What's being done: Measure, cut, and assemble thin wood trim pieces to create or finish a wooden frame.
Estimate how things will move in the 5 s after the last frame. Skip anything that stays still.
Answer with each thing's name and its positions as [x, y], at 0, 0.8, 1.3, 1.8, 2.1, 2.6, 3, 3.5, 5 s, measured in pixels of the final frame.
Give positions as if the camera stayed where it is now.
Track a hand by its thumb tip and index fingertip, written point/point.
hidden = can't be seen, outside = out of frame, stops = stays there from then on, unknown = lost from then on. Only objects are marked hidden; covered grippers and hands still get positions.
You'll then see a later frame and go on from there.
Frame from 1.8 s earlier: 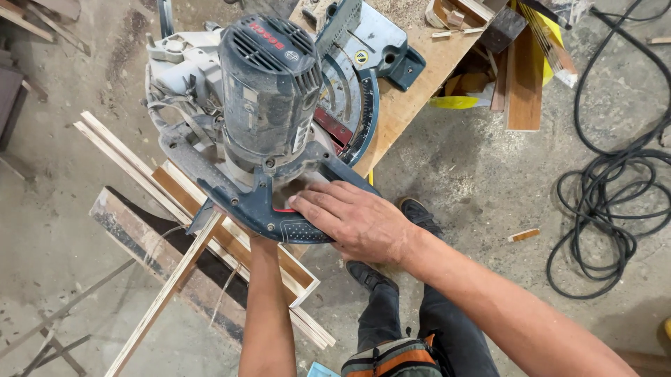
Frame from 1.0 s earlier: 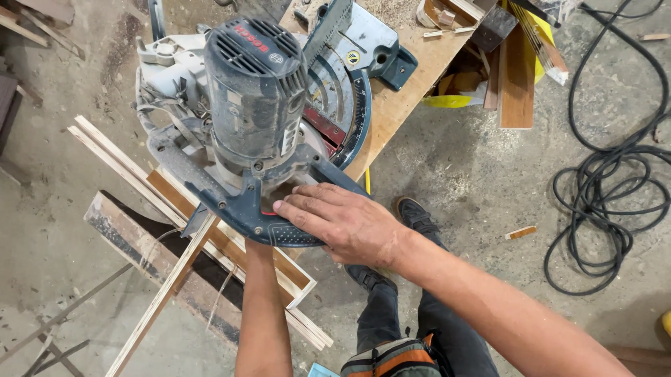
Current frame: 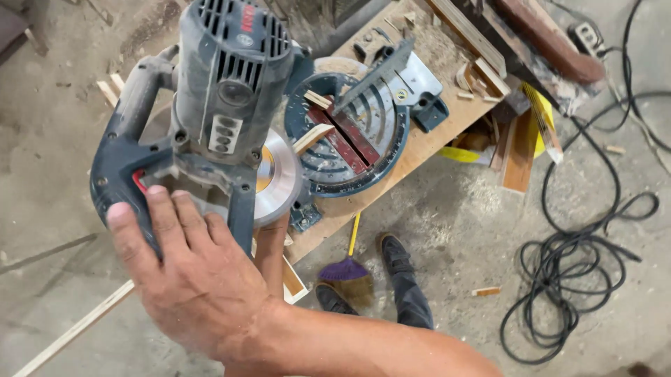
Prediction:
Bosch miter saw head: [210, 141] [139, 139] stops
long wood trim strip: [115, 298] [68, 303] [95, 304] [114, 291] [127, 286] [132, 281] [129, 317] [181, 312] [178, 272]
left hand: [289, 212]/[243, 203] [260, 189]/[243, 165] [280, 185]/[283, 163] [283, 182]/[274, 166] [272, 194]/[265, 177] [188, 248]/[175, 243] [199, 272]/[192, 267] [252, 243]/[249, 252] [242, 237]/[234, 231]
right hand: [153, 265]/[132, 202] [51, 278]/outside [317, 105]/[326, 94] [327, 161]/[315, 134] [324, 159]/[304, 133] [326, 159]/[304, 134] [350, 178]/[336, 153] [388, 146]/[386, 114] [397, 127]/[380, 101]

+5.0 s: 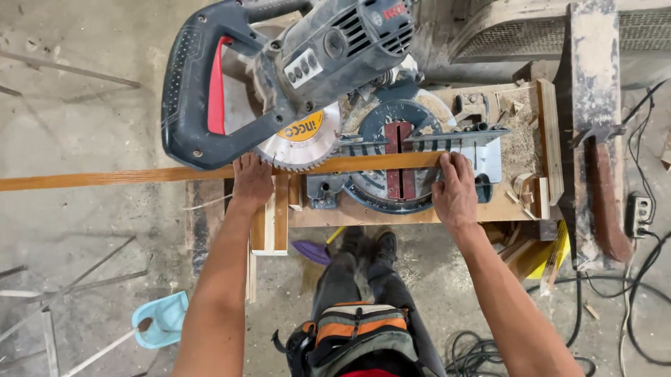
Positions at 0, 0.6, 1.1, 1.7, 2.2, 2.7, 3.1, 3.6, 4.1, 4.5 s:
long wood trim strip: [210, 172] [178, 167] [180, 149] [171, 153] [173, 155] [170, 154] [173, 153] stops
left hand: [267, 175]/[263, 166] [263, 167]/[256, 152] [262, 148]/[259, 138] [271, 153]/[271, 142] [268, 157]/[268, 147] [265, 154]/[269, 149] [269, 153]/[268, 147] [268, 154]/[268, 147] [270, 154]/[268, 141] [264, 151]/[266, 143]
right hand: [443, 181]/[445, 154] [441, 181]/[443, 152] [461, 170]/[464, 139] [468, 165]/[466, 134] [473, 167]/[469, 136] stops

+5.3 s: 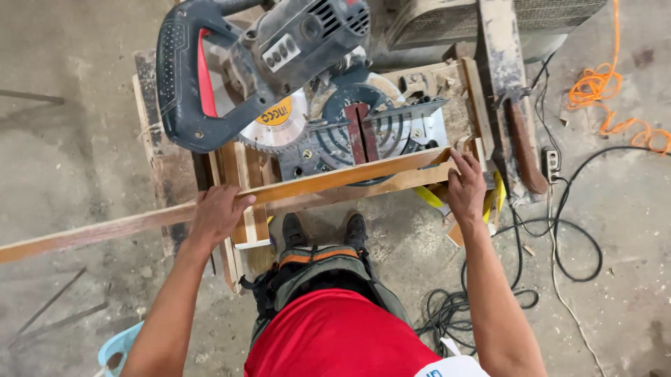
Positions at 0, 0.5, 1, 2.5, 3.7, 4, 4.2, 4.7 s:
long wood trim strip: [215, 206] [218, 222] [210, 232] [339, 208] [350, 204] [354, 211] [366, 224] [469, 179]
wooden-handled claw hammer: [522, 141] [522, 141] [522, 141] [522, 141] [453, 124] [454, 138] stops
left hand: [252, 200]/[239, 194] [250, 216]/[239, 216] [248, 219]/[235, 219] [313, 225]/[296, 230] [321, 258]/[307, 268] [317, 270]/[304, 277] [331, 275]/[316, 273] [373, 296]/[360, 283]
right hand: [452, 171]/[455, 151] [462, 196]/[469, 185] [399, 235]/[397, 224] [487, 210]/[490, 199] [452, 164]/[465, 147] [390, 238]/[388, 226] [343, 292]/[341, 273] [341, 283]/[339, 264]

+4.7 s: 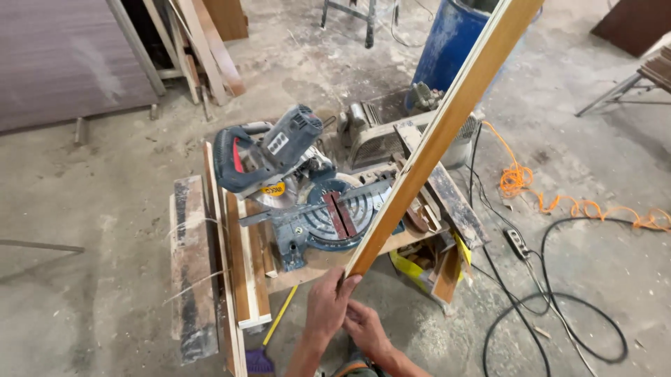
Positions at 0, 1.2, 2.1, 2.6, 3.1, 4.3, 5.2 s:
long wood trim strip: [404, 194] [271, 177] [323, 261] [346, 258] [368, 226] [378, 199] [379, 197]
left hand: [356, 277]/[347, 277] [314, 256]/[319, 253] [234, 309]/[219, 303] [233, 284]/[227, 259] [282, 264]/[274, 245] [291, 237]/[288, 228] [298, 229]/[299, 217]
right hand: [339, 319]/[335, 303] [358, 275]/[356, 263] [384, 290]/[391, 272] [403, 268]/[411, 246] [410, 228]/[416, 219] [412, 203]/[410, 198] [415, 196]/[413, 186]

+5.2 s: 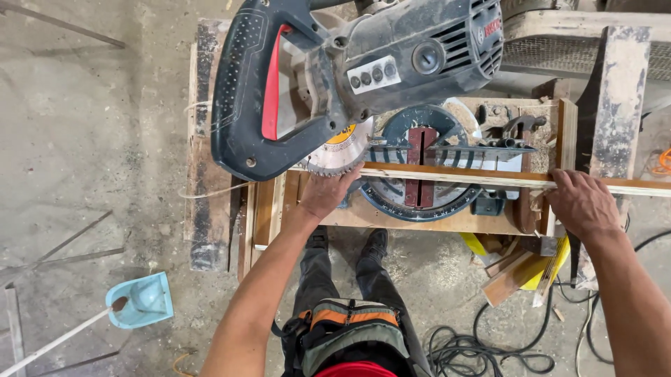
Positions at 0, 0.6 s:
right hand: [549, 191]/[555, 170] [564, 183]/[559, 182]

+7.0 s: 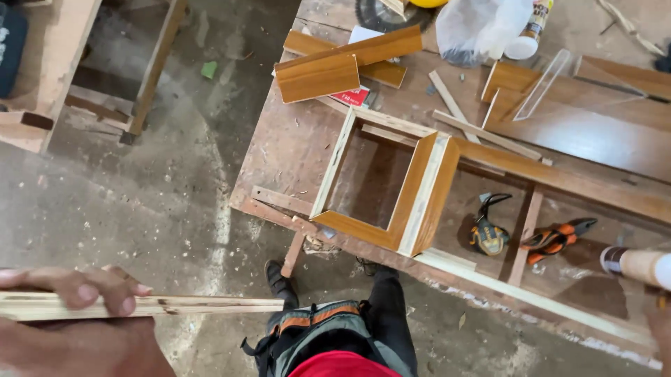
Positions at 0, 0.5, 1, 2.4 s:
long wood trim strip: [110, 307] outside [40, 91] [287, 30]
short orange pencil: hidden [430, 317] [256, 240] [340, 137]
left hand: outside/[56, 290] outside [18, 87]/[69, 97] [282, 49]/[306, 21]

